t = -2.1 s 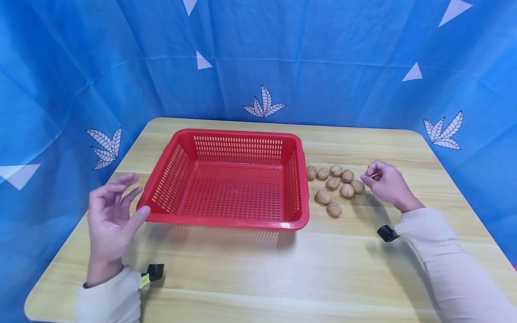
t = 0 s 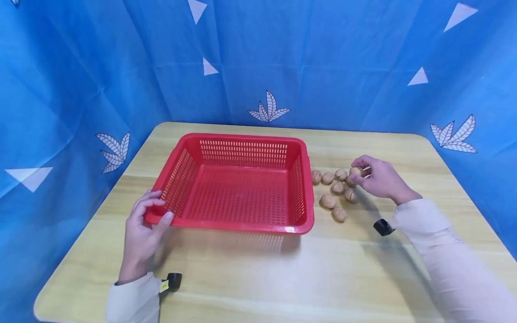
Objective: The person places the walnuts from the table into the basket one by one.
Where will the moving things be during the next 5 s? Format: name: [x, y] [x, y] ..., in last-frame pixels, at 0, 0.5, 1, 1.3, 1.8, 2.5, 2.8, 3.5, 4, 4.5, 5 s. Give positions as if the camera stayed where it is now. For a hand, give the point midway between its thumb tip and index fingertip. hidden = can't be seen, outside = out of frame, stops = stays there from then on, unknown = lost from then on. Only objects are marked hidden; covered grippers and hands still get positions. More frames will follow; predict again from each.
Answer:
light brown walnut: [355, 173] [346, 164] [337, 158] [330, 155] [318, 155] [303, 156] [297, 154] [281, 159] [273, 164] [270, 167] [249, 205]
right hand: [349, 172] [340, 163] [331, 157] [324, 155] [312, 155] [294, 156] [288, 155] [273, 160] [266, 165] stops

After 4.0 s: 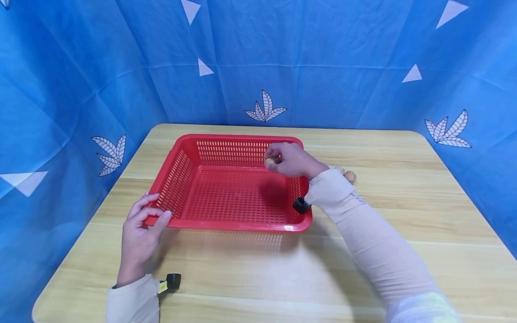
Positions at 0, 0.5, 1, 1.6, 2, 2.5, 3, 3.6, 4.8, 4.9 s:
light brown walnut: [270, 163] [266, 166] [246, 206] stops
right hand: [263, 165] [261, 170] [262, 167] [290, 154] [309, 154] [315, 154] [322, 157] [329, 163] [340, 176] [341, 175]

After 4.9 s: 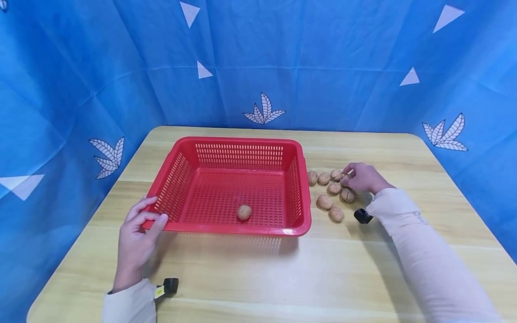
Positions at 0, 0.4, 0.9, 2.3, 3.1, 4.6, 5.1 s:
light brown walnut: [346, 179] [346, 179] [347, 174] [332, 159] [321, 156] [288, 155] [276, 155]
right hand: [340, 178] [340, 179] [340, 175] [326, 158] [314, 153] [280, 155] [268, 156]

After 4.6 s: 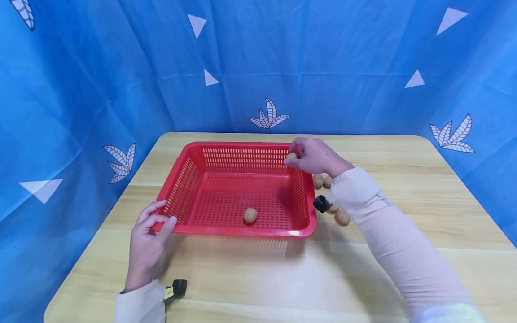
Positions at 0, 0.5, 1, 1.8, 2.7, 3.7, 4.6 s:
light brown walnut: [292, 158] [280, 159] [273, 162] [192, 211] stops
right hand: [285, 158] [273, 160] [267, 165] [270, 164] [289, 159] [325, 167] [336, 171]

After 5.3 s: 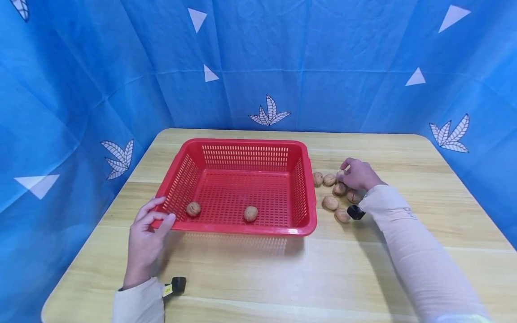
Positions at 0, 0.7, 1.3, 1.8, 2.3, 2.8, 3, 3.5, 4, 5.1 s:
light brown walnut: [341, 175] [341, 168] [337, 164] [331, 162] [333, 159] [325, 157] [324, 157] [318, 153] [310, 154] [289, 156]
right hand: [338, 173] [335, 167] [331, 163] [325, 161] [327, 158] [319, 157] [318, 156] [311, 152] [302, 152] [281, 155]

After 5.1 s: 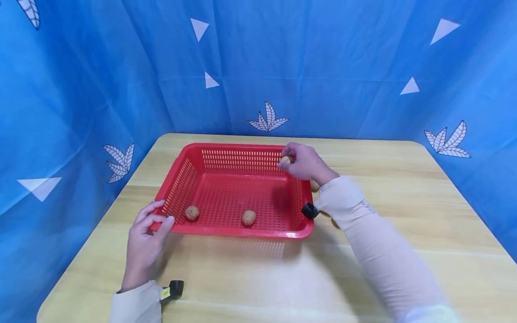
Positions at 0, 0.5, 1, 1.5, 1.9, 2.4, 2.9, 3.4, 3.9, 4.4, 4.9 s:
light brown walnut: [286, 161] [279, 162] [274, 165] [270, 169] [269, 171] [249, 202] stops
right hand: [279, 160] [271, 164] [266, 167] [262, 170] [262, 171] [267, 167] [281, 162] [298, 159] [318, 162] [333, 172] [341, 186]

